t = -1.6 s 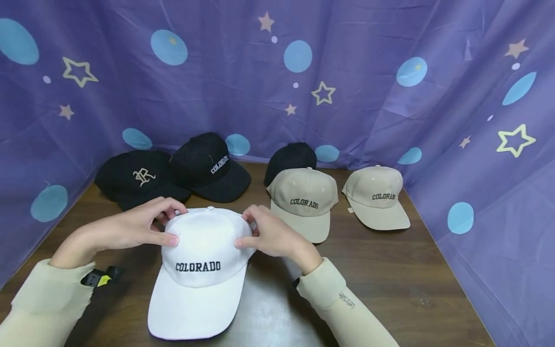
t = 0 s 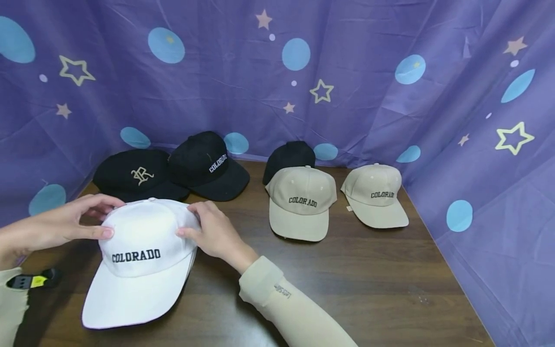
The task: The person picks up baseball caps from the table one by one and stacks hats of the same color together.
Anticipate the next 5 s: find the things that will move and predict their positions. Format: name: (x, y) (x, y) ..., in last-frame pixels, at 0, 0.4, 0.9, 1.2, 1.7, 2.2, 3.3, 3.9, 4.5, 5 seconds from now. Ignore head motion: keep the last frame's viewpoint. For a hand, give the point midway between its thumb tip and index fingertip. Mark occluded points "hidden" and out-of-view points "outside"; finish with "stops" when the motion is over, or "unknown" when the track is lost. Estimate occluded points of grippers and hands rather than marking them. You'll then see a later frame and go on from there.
beige Colorado cap: (301, 202) (301, 202) (301, 202) (301, 202) (301, 202) (301, 202) (314, 225) (305, 233) (284, 246) (275, 251)
left hand: (114, 217) (113, 215) (115, 202) (150, 182) (251, 177) (273, 174) (285, 197) (278, 205) (262, 206) (254, 204)
right hand: (177, 220) (179, 217) (250, 198) (296, 186) (320, 182) (326, 182) (331, 182) (323, 187) (309, 208) (304, 217)

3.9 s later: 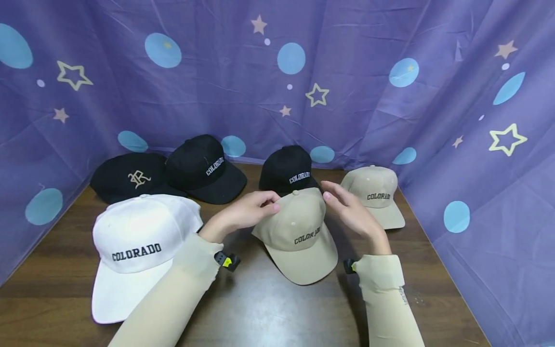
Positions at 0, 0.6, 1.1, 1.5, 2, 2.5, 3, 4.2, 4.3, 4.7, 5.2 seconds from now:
beige Colorado cap: (297, 234) (278, 247) (269, 253) (264, 253) stops
left hand: (274, 207) (257, 208) (250, 206) (244, 207) (244, 209) (244, 208) (243, 205) (245, 201) (247, 200) (251, 200) (251, 199)
right hand: (318, 189) (305, 210) (300, 219) (293, 219) (291, 220) (291, 219) (290, 218) (305, 205) (312, 202) (343, 185) (377, 172)

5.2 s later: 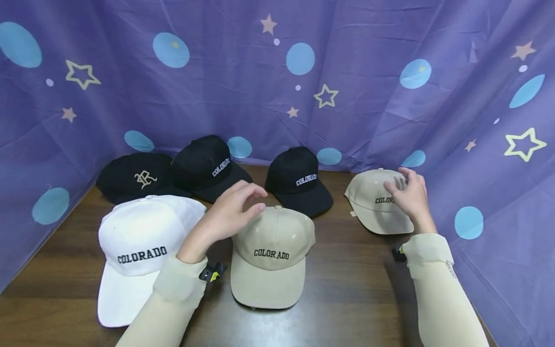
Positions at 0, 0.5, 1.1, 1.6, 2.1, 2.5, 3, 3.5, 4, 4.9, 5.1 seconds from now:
beige Colorado cap: (378, 200) (378, 201) (374, 217) (368, 230) (367, 236) (363, 237) (350, 237) (305, 251) (286, 254) (273, 258) (271, 259)
left hand: (259, 201) (257, 201) (257, 201) (257, 203) (258, 204) (259, 203) (269, 200) (269, 212) (255, 211) (246, 215) (246, 218)
right hand: (387, 175) (394, 173) (393, 185) (389, 203) (389, 205) (387, 200) (379, 195) (330, 206) (315, 210) (303, 231) (300, 232)

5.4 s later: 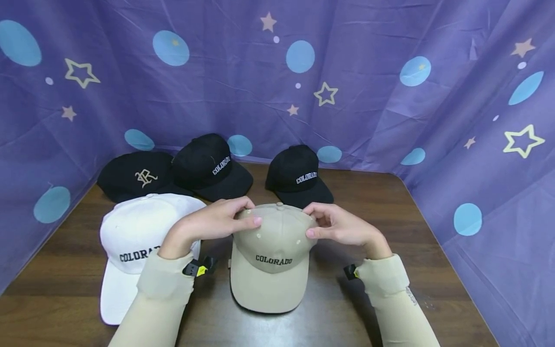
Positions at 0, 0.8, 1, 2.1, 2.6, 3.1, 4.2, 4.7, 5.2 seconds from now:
beige Colorado cap: (271, 256) (271, 254) (273, 252) (269, 251) (269, 252) (269, 251) (262, 247) (269, 252) (299, 253)
left hand: (251, 219) (253, 217) (254, 216) (251, 212) (251, 213) (251, 212) (245, 208) (253, 216) (287, 217)
right hand: (298, 229) (297, 225) (298, 223) (295, 219) (295, 219) (294, 218) (289, 215) (298, 218) (330, 221)

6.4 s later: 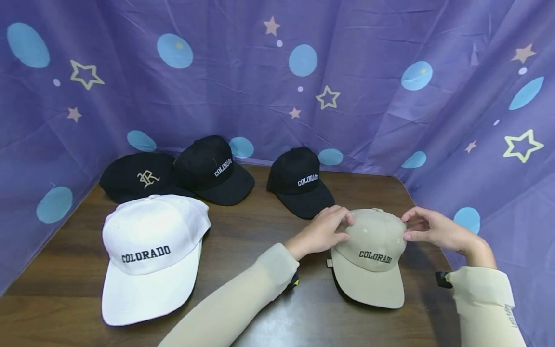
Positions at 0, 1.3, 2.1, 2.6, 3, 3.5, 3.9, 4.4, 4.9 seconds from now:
beige Colorado cap: (369, 255) (407, 252) stops
black Colorado cap: (299, 182) (299, 182) (299, 182) (305, 184) (307, 190) (302, 195) (296, 201) (293, 225) (288, 235)
left hand: (344, 230) (355, 234) (277, 170) (269, 170) (274, 183) (268, 187) (260, 189) (261, 194) (258, 196)
right hand: (397, 230) (413, 221) (331, 191) (329, 190) (327, 192) (326, 194) (325, 195) (322, 195) (315, 197)

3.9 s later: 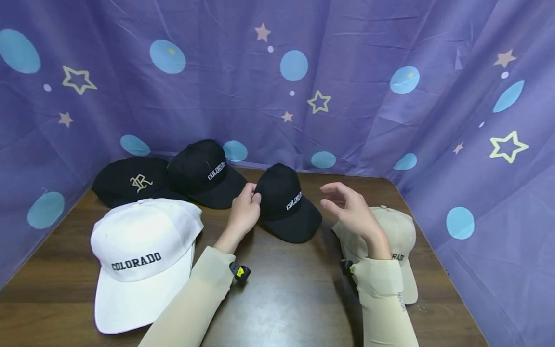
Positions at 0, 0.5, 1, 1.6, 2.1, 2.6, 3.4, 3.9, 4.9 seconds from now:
black Colorado cap: (286, 202) (284, 226) (279, 237) (276, 243) stops
left hand: (253, 191) (253, 196) (251, 199) (249, 200) (246, 200) (246, 200) (251, 199) (251, 199) (216, 128)
right hand: (316, 196) (314, 197) (307, 198) (303, 208) (298, 208) (297, 208) (298, 205) (299, 204) (309, 193)

